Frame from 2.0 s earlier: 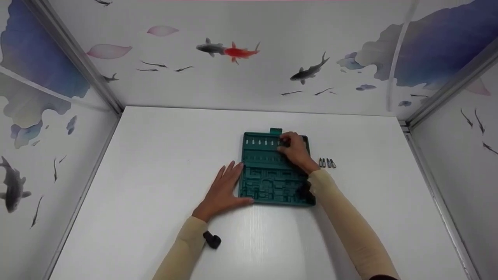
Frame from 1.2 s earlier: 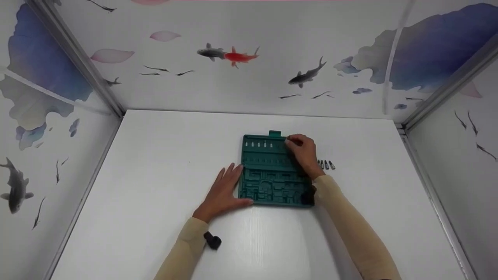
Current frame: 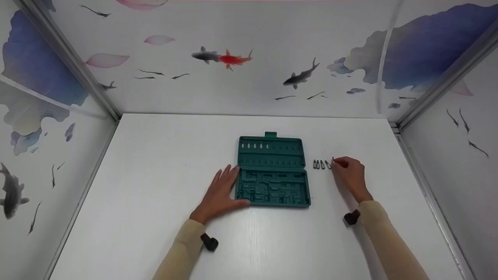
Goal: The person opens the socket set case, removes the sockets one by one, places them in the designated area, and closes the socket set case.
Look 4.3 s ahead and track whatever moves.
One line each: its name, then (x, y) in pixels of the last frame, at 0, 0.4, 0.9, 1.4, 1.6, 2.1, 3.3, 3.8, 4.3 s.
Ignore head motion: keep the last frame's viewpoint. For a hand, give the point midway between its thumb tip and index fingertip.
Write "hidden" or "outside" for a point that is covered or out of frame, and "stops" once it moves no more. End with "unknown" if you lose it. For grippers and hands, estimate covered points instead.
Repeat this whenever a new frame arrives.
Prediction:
right hand: (336, 163) (333, 165) (319, 155) (286, 153) (279, 152) (272, 148) (270, 147) (271, 146) (273, 142)

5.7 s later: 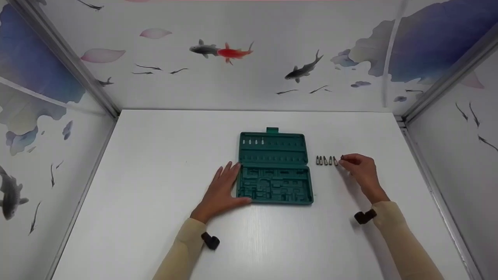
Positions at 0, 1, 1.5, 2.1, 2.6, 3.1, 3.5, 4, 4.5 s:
right hand: (342, 160) (339, 162) (319, 155) (284, 153) (272, 145) (268, 144) (265, 143) stops

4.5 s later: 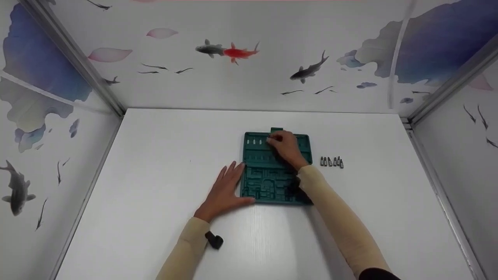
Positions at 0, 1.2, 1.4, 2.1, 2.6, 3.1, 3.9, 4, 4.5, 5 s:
small silver bit socket: (268, 139) (324, 157) (332, 158) (347, 161) stops
right hand: (272, 140) (327, 156) (335, 157) (349, 164) (347, 164) (340, 159) (294, 154) (291, 153) (278, 149) (266, 145)

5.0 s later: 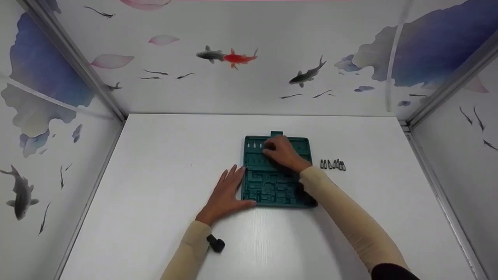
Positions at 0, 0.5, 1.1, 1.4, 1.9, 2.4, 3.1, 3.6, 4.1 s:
small silver bit socket: (261, 145) (261, 146) (261, 144) (261, 145) (261, 145) (261, 138) (310, 156) (339, 162) (349, 164)
right hand: (266, 148) (264, 148) (264, 146) (264, 146) (265, 145) (264, 139) (313, 155) (341, 162) (352, 165)

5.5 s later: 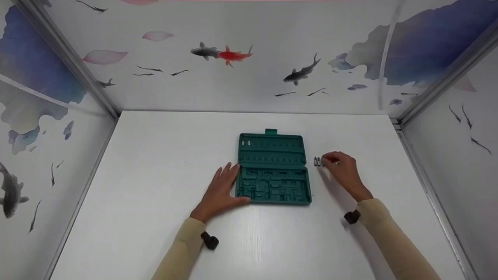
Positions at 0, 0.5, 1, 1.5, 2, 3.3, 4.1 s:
right hand: (325, 159) (290, 158) (269, 151) (257, 148) (254, 144) (255, 143) (256, 137)

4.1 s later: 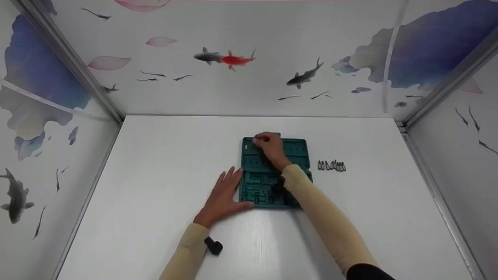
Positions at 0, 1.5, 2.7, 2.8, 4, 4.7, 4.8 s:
small silver bit socket: (254, 140) (351, 165) (347, 166) stops
right hand: (259, 141) (353, 165) (350, 168) (349, 168) (290, 158) (260, 152) (258, 150)

